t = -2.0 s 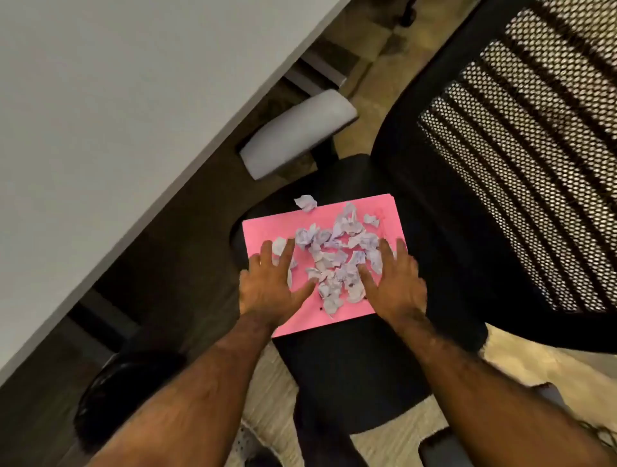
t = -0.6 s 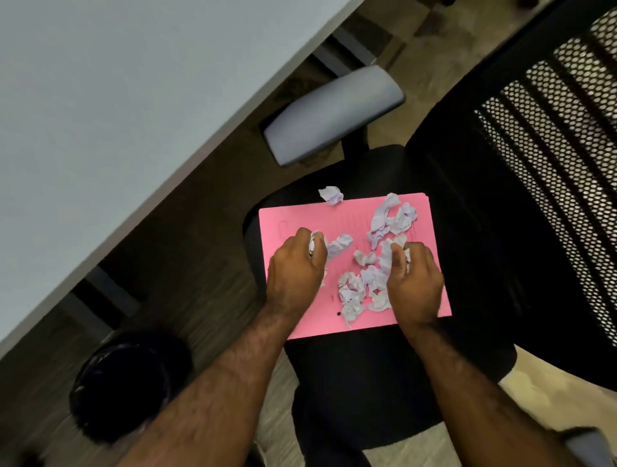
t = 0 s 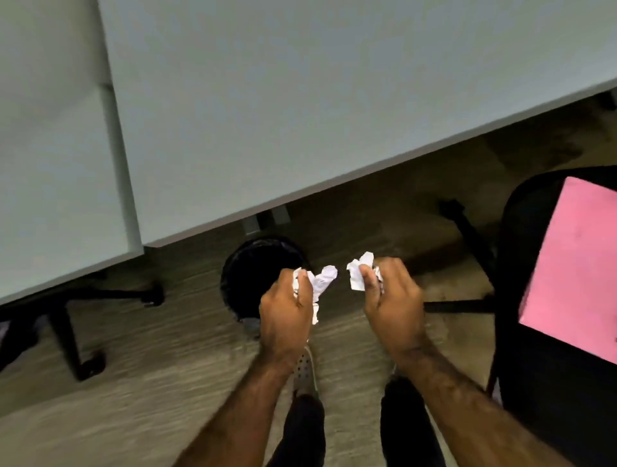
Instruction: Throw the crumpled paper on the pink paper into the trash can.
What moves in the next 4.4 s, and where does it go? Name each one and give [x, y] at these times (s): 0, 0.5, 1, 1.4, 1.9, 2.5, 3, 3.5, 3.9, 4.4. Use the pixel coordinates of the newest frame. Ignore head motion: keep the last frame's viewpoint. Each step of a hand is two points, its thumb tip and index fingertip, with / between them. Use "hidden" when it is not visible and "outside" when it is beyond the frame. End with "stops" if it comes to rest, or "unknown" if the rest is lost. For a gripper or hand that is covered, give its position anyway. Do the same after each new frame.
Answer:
handful of crumpled white paper: [313, 286] [250, 280] hidden hidden hidden hidden hidden hidden hidden hidden
handful of crumpled white paper: [363, 272] [255, 265] hidden hidden hidden hidden hidden hidden hidden hidden
left hand: [299, 272]/[300, 281] [238, 259]/[237, 258] [250, 280]/[242, 265] [258, 294]/[261, 293] [396, 300]/[394, 276] outside outside outside outside outside
right hand: [367, 265]/[371, 271] [253, 258]/[263, 251] [256, 279]/[265, 262] [270, 292]/[282, 283] [413, 297]/[417, 272] outside outside outside outside outside

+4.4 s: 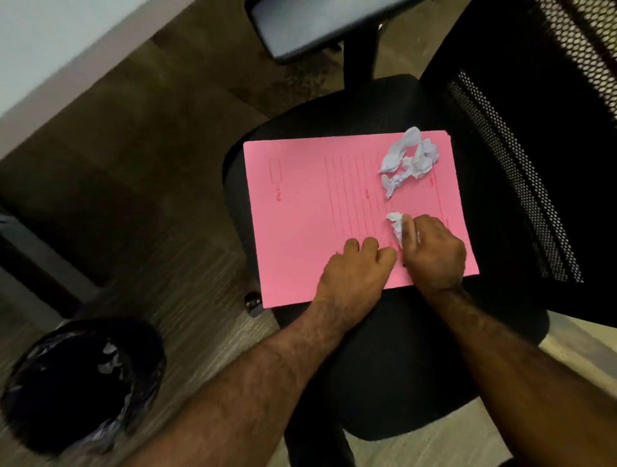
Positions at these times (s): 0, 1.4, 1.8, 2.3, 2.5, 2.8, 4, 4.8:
handful of crumpled white paper: [396, 224] [33, 411] hidden hidden hidden hidden hidden hidden
twisted white paper scrap: [397, 157] [397, 157] [397, 157] [397, 157] [397, 157] [397, 157] [391, 199] [151, 294]
crumpled white paper ball: [422, 159] [422, 159] [422, 159] [422, 159] [422, 159] [422, 159] [405, 202] [208, 261]
left hand: [363, 278]/[373, 266] [13, 429]/outside [3, 452]/outside [21, 411]/[47, 376] [70, 349]/[91, 311] [222, 251]/[215, 215] [395, 197]/[372, 195] [125, 272]/[131, 310]
right hand: [411, 217]/[413, 234] [34, 419]/[42, 388] [16, 434]/[33, 397] [12, 409]/[48, 358] [70, 341]/[102, 295] [232, 223]/[250, 186] [399, 197]/[410, 189] [184, 243]/[179, 225]

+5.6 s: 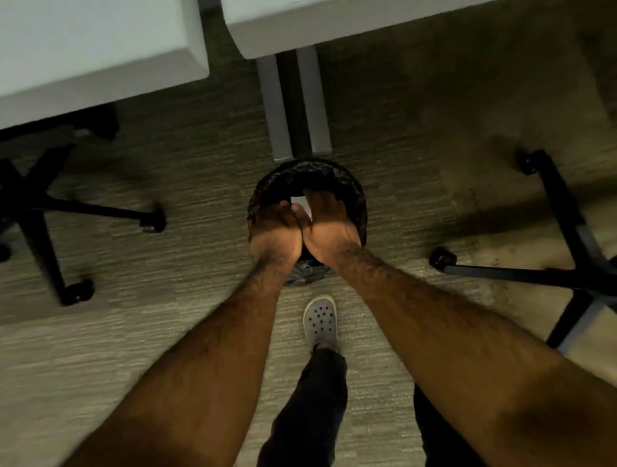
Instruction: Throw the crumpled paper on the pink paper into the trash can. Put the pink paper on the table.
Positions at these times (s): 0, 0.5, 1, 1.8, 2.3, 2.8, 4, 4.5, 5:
left hand: [279, 200]/[277, 206] [281, 224]/[267, 208] [335, 228]/[324, 210] outside outside outside unknown
right hand: [296, 207]/[307, 189] [295, 217]/[307, 191] [351, 215]/[362, 201] outside outside outside unknown

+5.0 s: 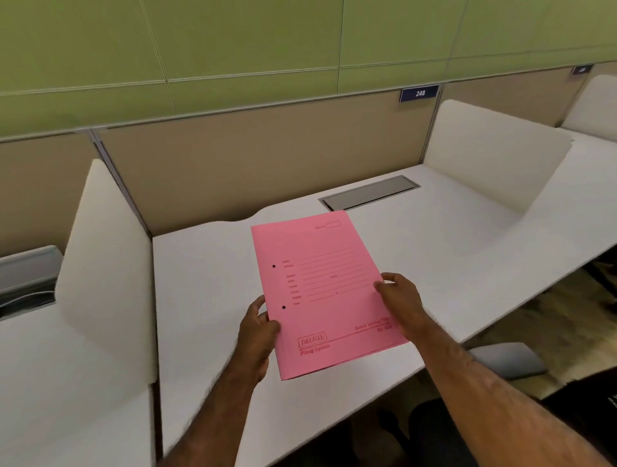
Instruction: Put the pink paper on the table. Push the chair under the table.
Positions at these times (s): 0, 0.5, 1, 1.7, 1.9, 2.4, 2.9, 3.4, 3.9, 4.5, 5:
pink paper folder: [323, 291] [319, 244] [311, 226] [305, 228] stops
left hand: [278, 325]/[270, 297] [294, 265]/[284, 251] [293, 237]/[286, 231] [287, 234]/[281, 236] [287, 241]/[278, 243] [297, 255]/[282, 251] [297, 329]/[277, 310] [351, 410]/[317, 364] outside outside unknown
right hand: [378, 282]/[380, 276] [354, 230]/[355, 231] [338, 213]/[340, 215] [328, 220]/[336, 217] [330, 224]/[337, 220] [330, 249]/[339, 241] [328, 319]/[344, 291] [378, 397]/[397, 349] outside/[489, 462] outside unknown

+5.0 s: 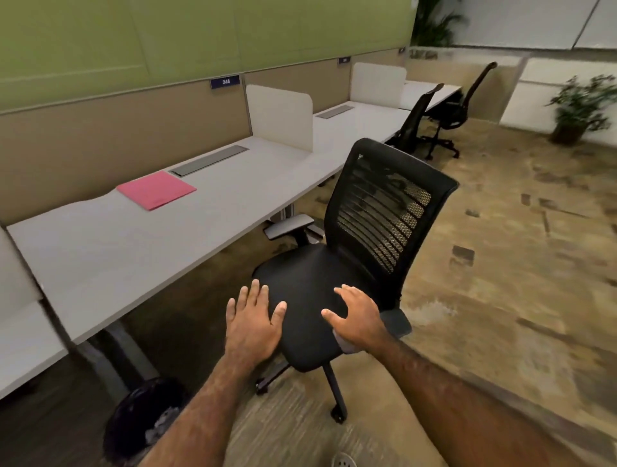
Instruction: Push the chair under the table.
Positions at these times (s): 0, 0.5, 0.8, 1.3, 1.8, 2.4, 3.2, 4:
black mesh office chair: [352, 265] [352, 265] [352, 265] [335, 264] [339, 265] [352, 287] [330, 316] [320, 315]
left hand: [281, 300]/[262, 281] [359, 268]/[342, 244] [423, 242]/[405, 218] [439, 220]/[411, 203] [437, 226]/[412, 208] [425, 271]/[414, 250] [332, 306]/[343, 294] [359, 227]/[312, 241]
right hand: [323, 310]/[336, 287] [412, 223]/[422, 206] [443, 160]/[447, 147] [409, 161]/[412, 152] [410, 167]/[415, 155] [435, 208]/[421, 205] [454, 203]/[449, 223] [427, 170]/[407, 175]

